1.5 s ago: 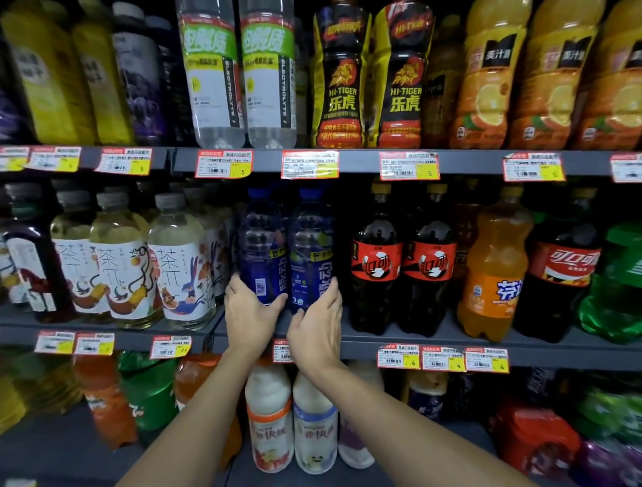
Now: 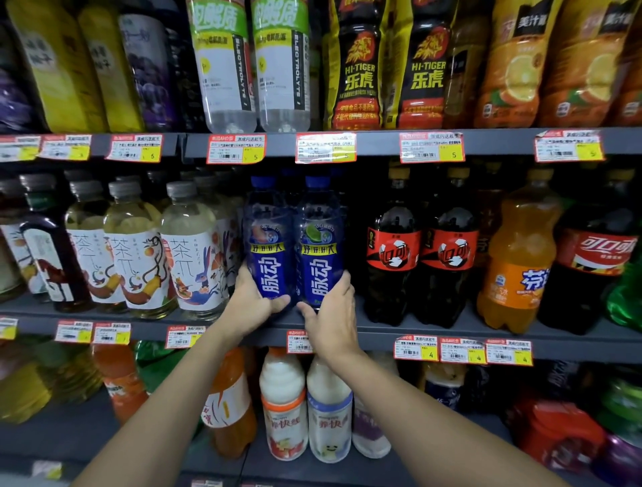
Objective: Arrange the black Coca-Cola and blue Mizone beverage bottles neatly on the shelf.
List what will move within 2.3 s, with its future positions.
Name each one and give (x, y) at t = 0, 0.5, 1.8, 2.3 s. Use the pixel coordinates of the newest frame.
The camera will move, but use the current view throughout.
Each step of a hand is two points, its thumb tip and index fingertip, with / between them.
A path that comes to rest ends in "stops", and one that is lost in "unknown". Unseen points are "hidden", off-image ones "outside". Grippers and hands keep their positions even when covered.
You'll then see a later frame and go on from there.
left hand: (286, 300)/(258, 265) (282, 311)/(254, 270) (277, 323)/(254, 272) (276, 322)/(253, 272)
right hand: (301, 302)/(347, 271) (302, 311)/(349, 273) (308, 321)/(341, 282) (311, 319)/(341, 283)

